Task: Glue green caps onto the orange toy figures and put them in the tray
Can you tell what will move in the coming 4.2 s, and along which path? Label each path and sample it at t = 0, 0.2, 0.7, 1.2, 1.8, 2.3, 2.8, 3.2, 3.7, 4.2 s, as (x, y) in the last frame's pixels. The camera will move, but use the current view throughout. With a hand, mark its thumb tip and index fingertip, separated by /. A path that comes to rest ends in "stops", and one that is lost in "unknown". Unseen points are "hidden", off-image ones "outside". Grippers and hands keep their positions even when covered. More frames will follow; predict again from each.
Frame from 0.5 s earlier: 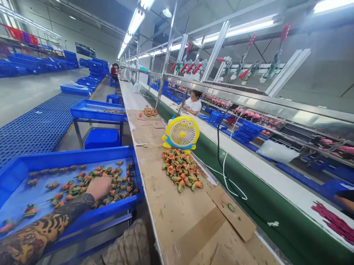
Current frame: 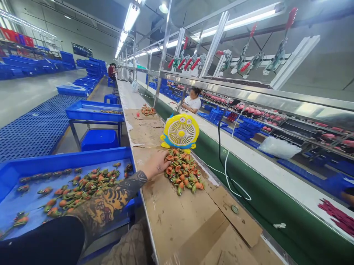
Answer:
orange and green toy figure: hidden hidden (185, 160) (254, 256) outside outside (251, 260) (251, 257) (249, 255) (250, 259)
left hand: (170, 162)/(170, 156) (172, 160)/(173, 155) (191, 162)/(188, 156) outside/(258, 254) outside outside outside/(251, 257) outside/(250, 256) outside/(248, 255) outside/(250, 257)

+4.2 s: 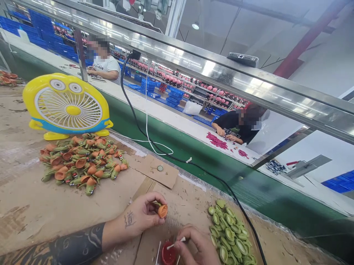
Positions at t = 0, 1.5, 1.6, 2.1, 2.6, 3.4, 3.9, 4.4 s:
orange and green toy figure: (161, 210) (166, 232) (166, 232) (168, 231) (164, 217) (164, 205) stops
white cotton swab: (176, 244) (183, 231) (184, 231) (188, 231) (186, 239) hidden hidden (174, 247)
left hand: (166, 223)/(163, 206) (169, 236)/(169, 233) (169, 235)/(169, 232) (169, 240)/(169, 233) (167, 227)/(167, 215) (164, 214)/(167, 200) (165, 214)/(168, 200) (166, 214)/(166, 202)
right hand: (178, 240)/(179, 244) (183, 228)/(186, 229) (185, 227)/(187, 228) (189, 228)/(191, 232) (189, 238)/(190, 244) (163, 253)/(167, 252) unknown

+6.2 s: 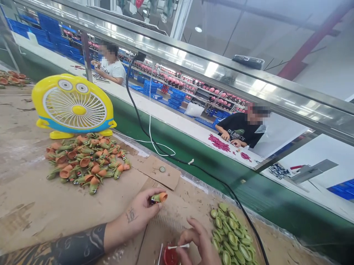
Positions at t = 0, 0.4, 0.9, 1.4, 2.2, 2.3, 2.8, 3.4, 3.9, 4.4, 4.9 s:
orange and green toy figure: (159, 198) (162, 199) (164, 199) (165, 210) (171, 229) (170, 229) (171, 230) (170, 233) (166, 215) (166, 212) (164, 212)
white cotton swab: (178, 247) (175, 252) (177, 254) (185, 255) (195, 239) (194, 239) (196, 236) (194, 239) (178, 255) (178, 251) (178, 251)
left hand: (163, 203)/(165, 193) (166, 206)/(167, 195) (169, 207)/(170, 194) (170, 221)/(172, 203) (175, 251)/(179, 224) (175, 251)/(179, 224) (176, 252)/(179, 227) (175, 231)/(174, 242) (171, 210)/(169, 221) (170, 208)/(168, 217) (168, 207)/(167, 215)
right hand: (180, 243)/(186, 220) (179, 251)/(180, 223) (180, 250)/(179, 223) (187, 250)/(190, 219) (193, 235)/(206, 216) (193, 237)/(205, 217) (194, 234)/(207, 216) (193, 238)/(207, 220) (184, 250)/(180, 232) (219, 221)/(220, 220) (201, 223)/(196, 220)

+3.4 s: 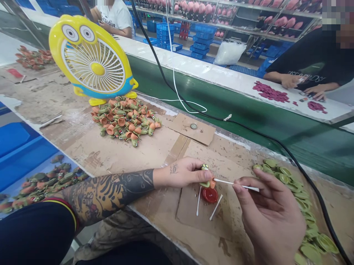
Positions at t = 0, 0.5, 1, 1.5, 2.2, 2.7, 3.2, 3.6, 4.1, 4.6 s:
orange and green toy figure: (209, 177) (203, 164) (203, 161) (201, 161) (202, 159) (204, 161) (205, 163) (205, 162) (205, 165) (207, 168)
white cotton swab: (236, 185) (216, 193) stops
green oval cap: hidden hidden hidden (230, 174) (222, 170) (233, 171) (238, 173) (237, 172) (236, 171) (230, 174)
left hand: (216, 176)/(213, 184) (210, 159)/(205, 168) (209, 157)/(205, 165) (206, 157)/(203, 164) (209, 158)/(206, 161) (211, 160)/(208, 161) (212, 171)/(212, 159) (210, 171)/(211, 161) (213, 174)/(213, 161) (216, 180)/(216, 164)
right hand: (237, 184)/(255, 170) (223, 191)/(218, 178) (263, 172)/(262, 172) (239, 172)/(231, 170) (224, 171)/(223, 169) (234, 173)/(233, 169) (240, 177)/(241, 167) (240, 178)/(227, 171) (234, 172)/(234, 167) (230, 178)/(231, 166)

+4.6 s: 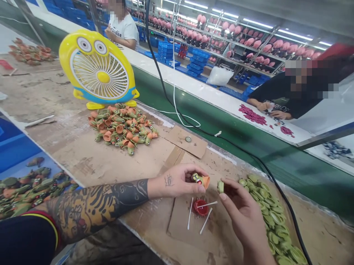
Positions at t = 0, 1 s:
orange and green toy figure: (201, 180) (203, 188)
green oval cap: (221, 187) (211, 190)
left hand: (209, 192)/(209, 177) (210, 204)/(211, 184)
right hand: (220, 191)/(221, 180) (214, 195)/(213, 188)

